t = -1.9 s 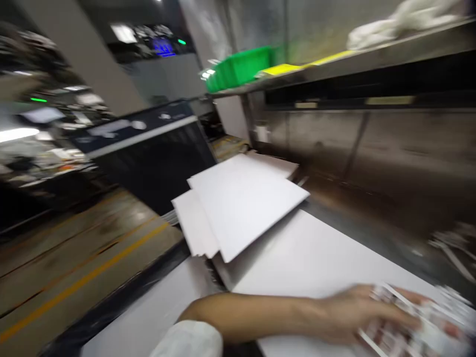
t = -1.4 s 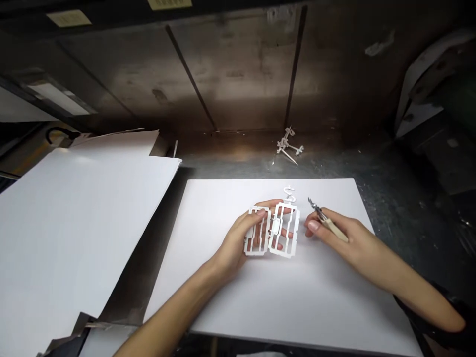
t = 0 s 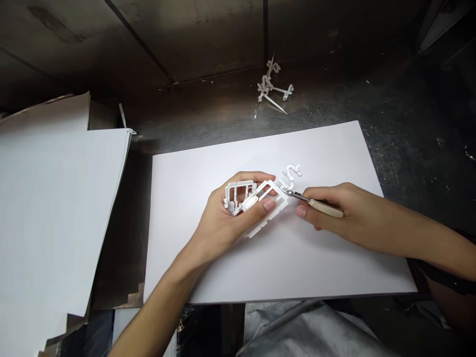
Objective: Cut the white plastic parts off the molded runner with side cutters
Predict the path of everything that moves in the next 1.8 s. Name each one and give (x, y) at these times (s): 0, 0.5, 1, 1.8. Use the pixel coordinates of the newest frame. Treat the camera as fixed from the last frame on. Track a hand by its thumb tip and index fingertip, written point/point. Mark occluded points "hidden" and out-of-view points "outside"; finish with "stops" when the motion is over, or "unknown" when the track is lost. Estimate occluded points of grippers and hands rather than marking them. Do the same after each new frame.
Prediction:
side cutters with beige handles: (316, 204) (314, 210) (309, 210) (330, 173)
pair of white plastic frames: (256, 204) (254, 208) (254, 207) (240, 192)
curly white plastic runner: (292, 176) (292, 181) (289, 182) (291, 122)
left hand: (279, 203)/(274, 184) (278, 204)/(272, 189) (278, 202)/(272, 189) (256, 181)/(250, 168)
right hand: (296, 210)/(319, 227) (292, 217)/(324, 235) (293, 214)/(317, 234) (311, 177)/(302, 154)

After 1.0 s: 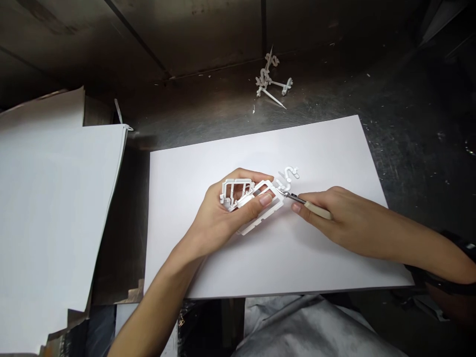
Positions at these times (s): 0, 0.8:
side cutters with beige handles: (308, 205) (329, 168)
pair of white plastic frames: (251, 202) (237, 188)
curly white plastic runner: (288, 178) (289, 115)
left hand: (276, 197)/(270, 185) (254, 176)/(248, 163)
right hand: (291, 209)/(315, 229) (309, 172)/(300, 149)

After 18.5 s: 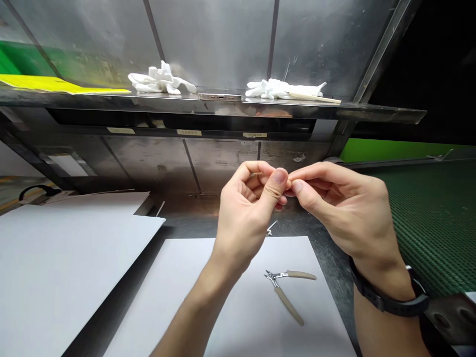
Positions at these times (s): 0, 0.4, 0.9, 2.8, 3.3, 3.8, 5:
side cutters with beige handles: (285, 286) (285, 286) (285, 286) (285, 286) (285, 286) hidden (296, 265)
white two-frame molding with runner: hidden hidden hidden outside outside (310, 212) (242, 236)
left hand: (294, 170)/(277, 179) (292, 168)/(275, 179) (275, 178)/(267, 169) unknown
right hand: (291, 186)/(285, 183) (289, 183)/(284, 185) (296, 184)/(299, 186) outside unknown

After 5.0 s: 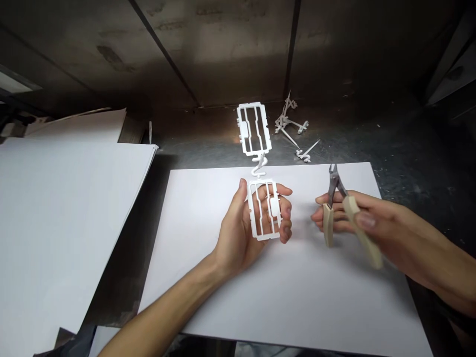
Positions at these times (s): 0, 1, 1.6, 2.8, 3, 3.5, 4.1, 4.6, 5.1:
side cutters with beige handles: (342, 203) (355, 209) (356, 212) (360, 199) (365, 196) (372, 198) (339, 229) (335, 234) (334, 241)
white two-frame molding with runner: (260, 167) (270, 169) (275, 175) (281, 174) (293, 175) (273, 167) (308, 188) (316, 198) (320, 208)
left hand: (245, 179)/(293, 196) (249, 178)/(302, 204) (255, 180)/(303, 215) (281, 196)/(285, 212) (297, 205)/(283, 207) (256, 177)/(290, 191) (300, 218)/(295, 225) (303, 226)/(299, 232) (306, 233)/(298, 244)
right hand: (344, 211)/(319, 205) (326, 220)/(323, 225) (319, 228)/(321, 226) (334, 206)/(320, 207) (334, 208)/(322, 207) (334, 207)/(329, 202) (317, 227)/(313, 228) (315, 235)/(322, 243) (309, 242)/(326, 265)

